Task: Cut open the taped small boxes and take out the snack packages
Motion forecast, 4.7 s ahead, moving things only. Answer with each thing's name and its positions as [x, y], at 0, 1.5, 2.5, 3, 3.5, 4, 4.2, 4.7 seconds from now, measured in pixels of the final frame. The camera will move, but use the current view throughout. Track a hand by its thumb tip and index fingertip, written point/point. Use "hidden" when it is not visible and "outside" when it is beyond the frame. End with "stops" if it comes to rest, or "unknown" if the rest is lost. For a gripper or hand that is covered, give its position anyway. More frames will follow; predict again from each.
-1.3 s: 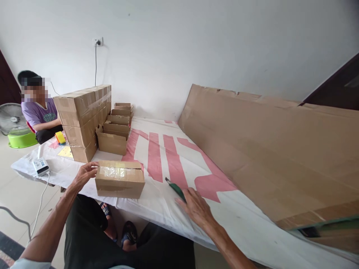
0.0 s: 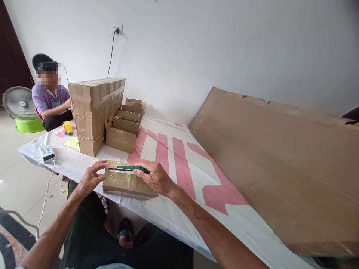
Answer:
small cardboard box with notched flaps: [128, 181] [130, 180] [130, 180] [130, 178] [128, 174] [128, 171] [128, 172] [137, 175]
green utility knife: [131, 169] [152, 168] [131, 167] [191, 169] [185, 194] [201, 201] stops
left hand: [111, 174]/[112, 168] [110, 175]/[112, 167] [110, 177]/[111, 164] [110, 174]/[113, 164] [109, 174]/[112, 155] [110, 180]/[110, 149] [111, 181]/[112, 150] [124, 172]/[119, 153]
right hand: [134, 169]/[132, 171] [153, 169]/[153, 174] [134, 167]/[134, 171] [190, 170]/[187, 174] [187, 199]/[184, 193] [150, 179]/[150, 163] [142, 180]/[146, 163] [162, 174]/[159, 164]

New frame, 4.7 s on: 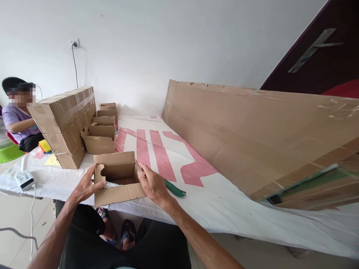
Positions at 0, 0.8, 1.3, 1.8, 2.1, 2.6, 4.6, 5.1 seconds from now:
small cardboard box with notched flaps: [118, 179] [118, 182] [119, 182] [121, 189] [121, 185] [120, 183] [112, 178] [112, 178]
green and white snack package: [111, 184] [111, 184] [111, 184] [111, 184] [111, 184] [105, 185] [115, 152] [114, 153]
left hand: [104, 180]/[99, 162] [103, 200]/[94, 175] [105, 204]/[101, 169] [105, 212]/[99, 173] [106, 208]/[99, 171] [105, 201]/[97, 169] [119, 169]/[116, 148] [120, 169]/[116, 150]
right hand: [139, 172]/[136, 163] [141, 188]/[138, 175] [135, 194]/[135, 191] [131, 193]/[132, 196] [117, 189]/[119, 186] [113, 187]/[111, 186] unknown

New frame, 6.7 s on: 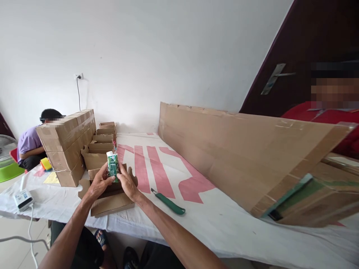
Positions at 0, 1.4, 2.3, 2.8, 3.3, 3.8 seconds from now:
small cardboard box with notched flaps: [111, 195] [151, 164] stops
green and white snack package: [113, 166] [96, 170] [104, 174] stops
left hand: [116, 178]/[114, 163] [101, 174]/[97, 168] [98, 174]/[104, 167] [102, 175]/[106, 170] stops

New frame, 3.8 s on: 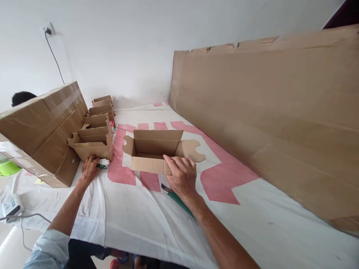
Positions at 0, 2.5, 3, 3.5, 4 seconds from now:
small cardboard box with notched flaps: [157, 152] [151, 153] [144, 156] [159, 150] [156, 153]
green and white snack package: [102, 164] [86, 176] [86, 176] [86, 176] [92, 170]
left hand: [96, 168]/[100, 160] outside [80, 197]/[84, 190] [94, 187]/[96, 178] [100, 174]/[100, 164]
right hand: [171, 168]/[162, 156] [165, 162]/[160, 155] [165, 161]/[157, 155] [181, 159]/[174, 152] [177, 164]/[170, 155]

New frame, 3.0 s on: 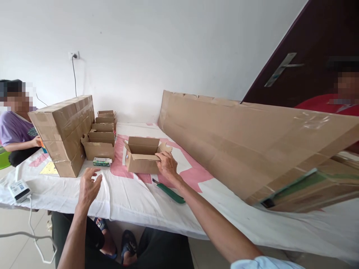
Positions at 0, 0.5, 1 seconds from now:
small cardboard box with notched flaps: [144, 155] [155, 152] [153, 154]
left hand: [99, 175]/[101, 171] [100, 177]/[102, 171] [105, 169]/[105, 161]
right hand: [159, 160]/[154, 156] [170, 159]/[165, 155] [167, 163]/[163, 157]

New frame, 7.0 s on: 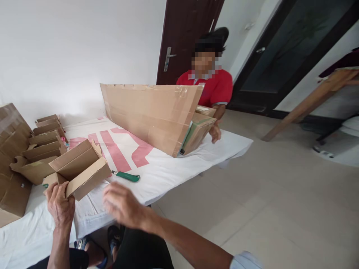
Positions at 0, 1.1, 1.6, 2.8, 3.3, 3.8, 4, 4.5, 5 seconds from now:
small cardboard box with notched flaps: [81, 169] [104, 175] [104, 176] [104, 177] [103, 176] [105, 176] [105, 176] [106, 175] [101, 173]
left hand: [68, 192]/[71, 183] [88, 201]/[91, 187] [87, 201]/[90, 190] [93, 198]/[85, 187] [92, 196]/[89, 190] [93, 197]/[92, 193] [93, 196]/[92, 192] [92, 195]/[93, 190] [87, 197]/[75, 185]

